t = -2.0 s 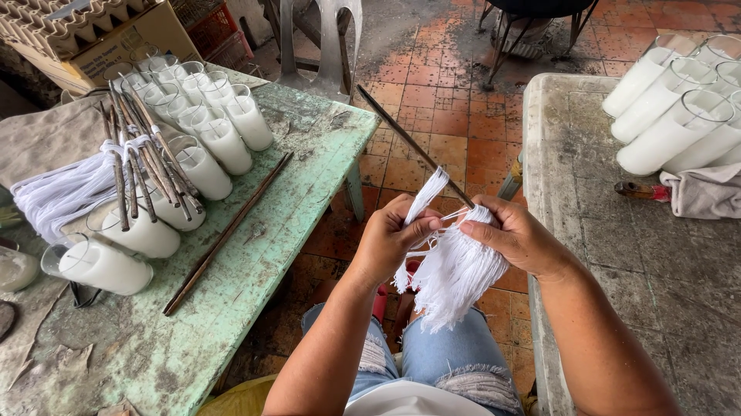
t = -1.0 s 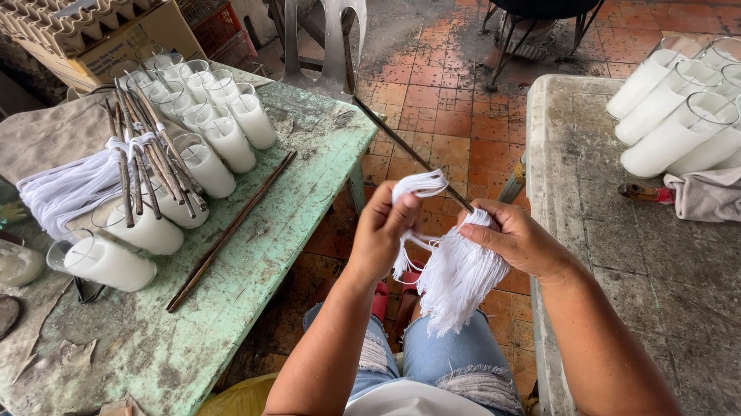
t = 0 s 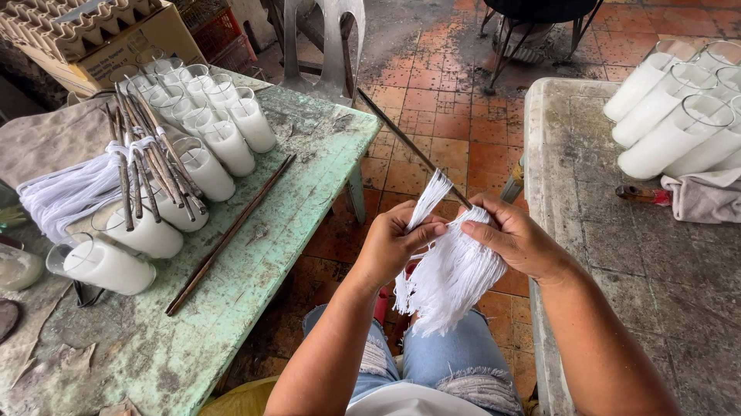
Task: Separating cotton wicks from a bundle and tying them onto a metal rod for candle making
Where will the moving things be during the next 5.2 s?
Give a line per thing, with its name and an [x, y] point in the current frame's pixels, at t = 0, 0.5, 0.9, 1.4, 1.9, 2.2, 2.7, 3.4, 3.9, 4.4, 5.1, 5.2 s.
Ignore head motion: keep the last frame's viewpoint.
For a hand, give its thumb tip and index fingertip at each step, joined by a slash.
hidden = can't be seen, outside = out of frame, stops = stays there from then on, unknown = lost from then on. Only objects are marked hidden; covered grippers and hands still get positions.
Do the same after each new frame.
thin dark rod: [415, 149] [417, 149] [416, 148] [414, 155] [413, 154] [416, 151] [412, 154] [425, 155] [415, 217] [431, 217] [452, 211] [455, 208]
large bundle of white cotton wicks: [455, 270] [459, 271] [459, 270] [458, 271] [457, 269] [459, 272] [456, 271] [461, 277] [462, 290] [476, 298] [483, 295] [484, 295]
small bunch of white cotton wicks: [424, 205] [425, 203] [411, 192] [423, 201] [426, 204] [423, 201] [419, 201] [403, 207] [421, 246] [442, 254] stops
left hand: [452, 230]/[446, 228] [446, 219]/[442, 222] [422, 202]/[427, 202] [447, 226]/[442, 223] [455, 238]/[449, 228] [446, 225]/[441, 224] [450, 228]/[441, 223] [400, 235]/[399, 240] [382, 214]/[393, 202] [417, 202]/[427, 201] [231, 234]/[228, 235] [237, 231]/[235, 229]
right hand: [465, 229]/[460, 223] [465, 228]/[464, 229] [462, 228]/[462, 231] [462, 231]/[462, 231] [459, 228]/[462, 231] [458, 229]/[462, 231] [462, 233]/[464, 233] [477, 211]/[471, 227] [460, 252]/[467, 243] [453, 248]/[450, 231] [488, 215]/[451, 225] [491, 214]/[455, 222]

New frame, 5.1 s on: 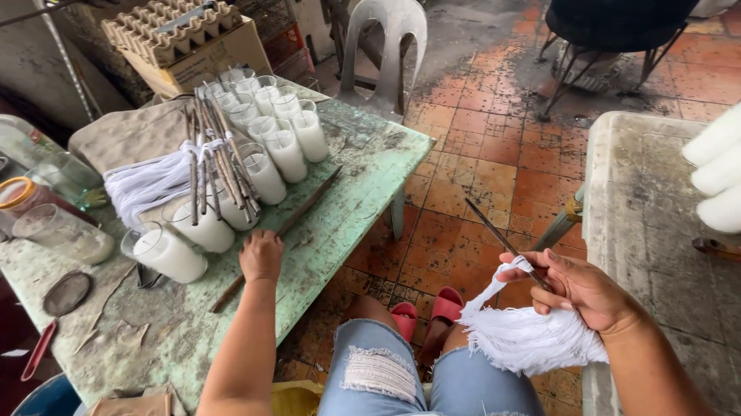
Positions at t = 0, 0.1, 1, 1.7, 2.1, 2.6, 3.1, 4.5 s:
thin dark rod: [507, 244] [511, 241] [515, 262] [572, 229] [522, 242] [527, 234] [521, 235] [484, 198]
large bundle of white cotton wicks: [535, 339] [536, 339] [548, 349] [571, 341] [544, 352] hidden hidden [534, 329]
small bunch of white cotton wicks: [493, 287] [497, 285] [519, 300] [550, 282] [350, 223] outside [119, 187] [158, 180]
brown wooden stick: [278, 236] [285, 230] [352, 253] [496, 267] [266, 242] outside hidden [187, 169]
left hand: [277, 238]/[274, 238] [284, 235]/[283, 233] [333, 255]/[337, 243] [403, 293]/[416, 291] [273, 200]/[237, 168] outside [214, 126]/[210, 133] [528, 282]/[522, 273]
right hand: [548, 254]/[504, 258] [552, 254]/[508, 256] [553, 294]/[515, 282] [699, 251]/[567, 245] [572, 274]/[529, 238] [558, 262]/[536, 237] [554, 274]/[534, 247] [539, 281]/[536, 269]

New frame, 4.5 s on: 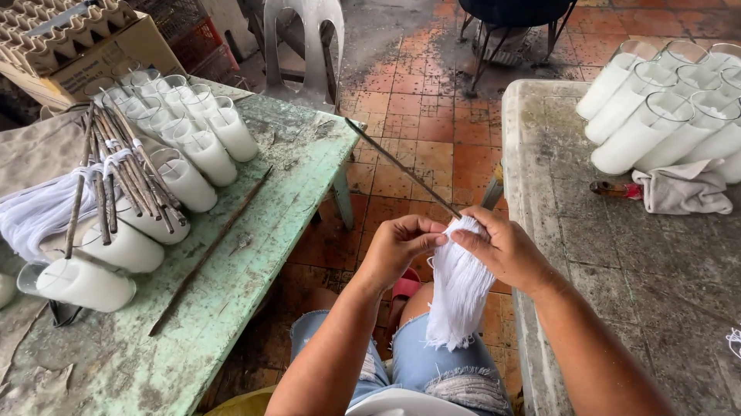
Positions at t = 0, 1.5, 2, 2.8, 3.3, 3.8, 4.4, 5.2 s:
thin dark rod: [403, 169] [410, 165] [416, 162] [443, 149] [425, 176] [419, 185] [428, 183] [428, 180]
large bundle of white cotton wicks: [461, 280] [458, 274] [460, 275] [473, 270] [474, 278] [474, 282] stops
small bunch of white cotton wicks: hidden hidden [434, 223] [399, 208] [412, 234] [422, 237] [427, 233] [430, 230]
left hand: [450, 239]/[446, 232] [438, 216]/[443, 221] [445, 220]/[442, 221] [381, 221]/[383, 225] [369, 234]/[371, 231] [431, 229]/[436, 223] [434, 235]/[432, 229] [456, 241]/[452, 240]
right hand: [459, 236]/[456, 226] [460, 238]/[458, 237] [467, 237]/[465, 236] [488, 226]/[483, 220] [486, 240]/[477, 242] [474, 248]/[466, 243] [478, 249]/[471, 242] [478, 250]/[473, 242]

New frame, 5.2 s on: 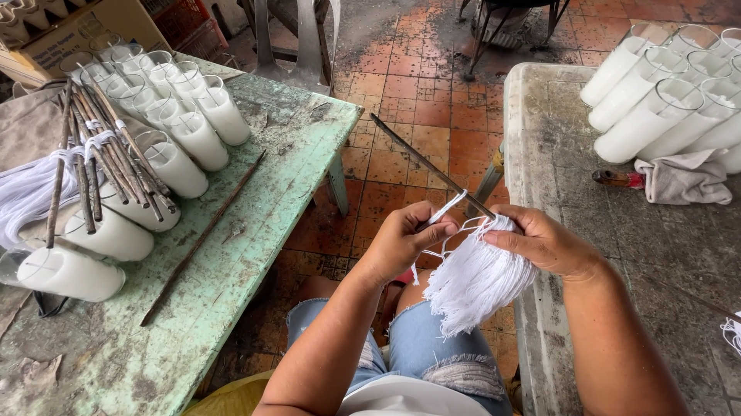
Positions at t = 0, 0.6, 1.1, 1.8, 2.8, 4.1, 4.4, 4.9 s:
thin dark rod: [432, 168] [432, 171] [425, 171] [431, 165] [424, 166] [419, 161] [420, 157] [440, 150]
small bunch of white cotton wicks: [433, 220] [436, 219] [441, 222] [439, 224] [446, 221] [432, 217] [438, 216] [398, 200]
left hand: [460, 231]/[456, 230] [466, 230]/[461, 227] [475, 244]/[468, 237] [459, 229]/[453, 228] [459, 232]/[458, 221] [463, 232]/[460, 226] [477, 233]/[471, 226] [376, 221]/[382, 209]
right hand: [483, 241]/[477, 232] [488, 243]/[480, 234] [481, 244]/[470, 234] [485, 241]/[473, 229] [485, 239]/[471, 226] [477, 242]/[471, 235] [474, 233]/[469, 228] [497, 220]/[488, 221]

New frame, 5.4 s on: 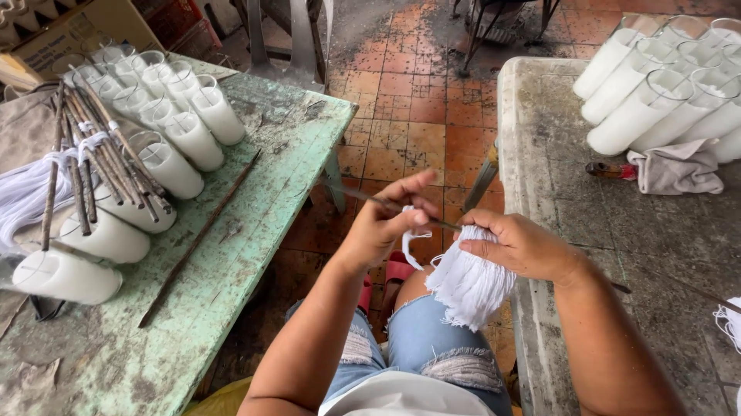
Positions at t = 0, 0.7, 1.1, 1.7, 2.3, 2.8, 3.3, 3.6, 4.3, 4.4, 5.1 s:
thin dark rod: [394, 207] [404, 187] [409, 181] [406, 182] [416, 162] [420, 158] [418, 157] [418, 154] [419, 152] [422, 150] [420, 155]
large bundle of white cotton wicks: [471, 277] [477, 274] [477, 271] [474, 272] [474, 264] stops
small bunch of white cotton wicks: [409, 237] [402, 229] [415, 219] [404, 230] [430, 211] [417, 189] [417, 193] [436, 205] [435, 203] [433, 203] [410, 183]
left hand: [429, 218]/[428, 182] [373, 248]/[371, 228] [425, 219]/[438, 216] [375, 244]/[383, 214] [466, 235]/[464, 227] [428, 186]/[430, 188] [444, 202]/[443, 201] [464, 229]/[462, 221] [465, 230]/[460, 220] [461, 226]/[456, 221] [412, 185]/[414, 189]
right hand: [463, 247]/[455, 236] [475, 229]/[469, 233] [478, 228]/[470, 227] [475, 231]/[469, 230] [481, 225]/[473, 220] [481, 222]/[476, 215] [482, 229]/[476, 216] [484, 227]/[478, 215] [482, 228]/[479, 217] [483, 225]/[479, 211] [477, 224]/[468, 213]

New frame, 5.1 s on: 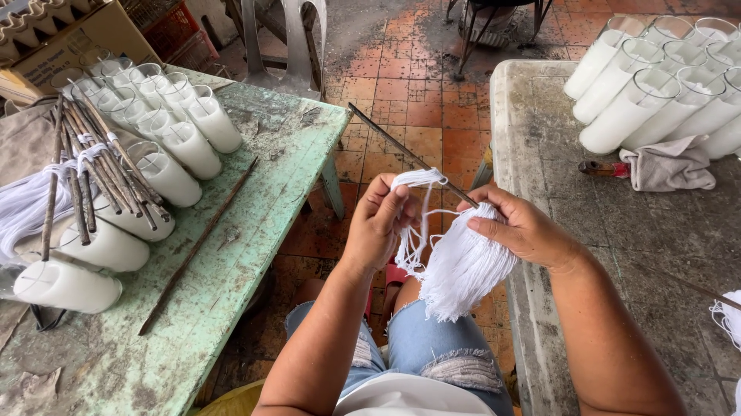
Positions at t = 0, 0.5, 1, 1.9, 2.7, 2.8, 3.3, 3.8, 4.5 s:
thin dark rod: [412, 157] [409, 170] [408, 172] [418, 153] [407, 146] [407, 142] [411, 138] [410, 142] [413, 133]
large bundle of white cotton wicks: [468, 261] [467, 267] [464, 269] [464, 268] [454, 262] stops
small bunch of white cotton wicks: [403, 185] [396, 200] [419, 209] [415, 199] [422, 203] [421, 202] [426, 201] [419, 198] [428, 204]
left hand: [405, 186]/[408, 190] [417, 203]/[418, 204] [458, 245]/[454, 232] [430, 212]/[431, 203] [442, 220]/[441, 224] [441, 220]/[440, 224] [447, 222]/[443, 226] [431, 204]/[434, 213] [450, 228]/[443, 225]
right hand: [470, 223]/[461, 213] [472, 230]/[465, 220] [473, 235]/[465, 221] [471, 223]/[465, 220] [453, 226]/[456, 221] stops

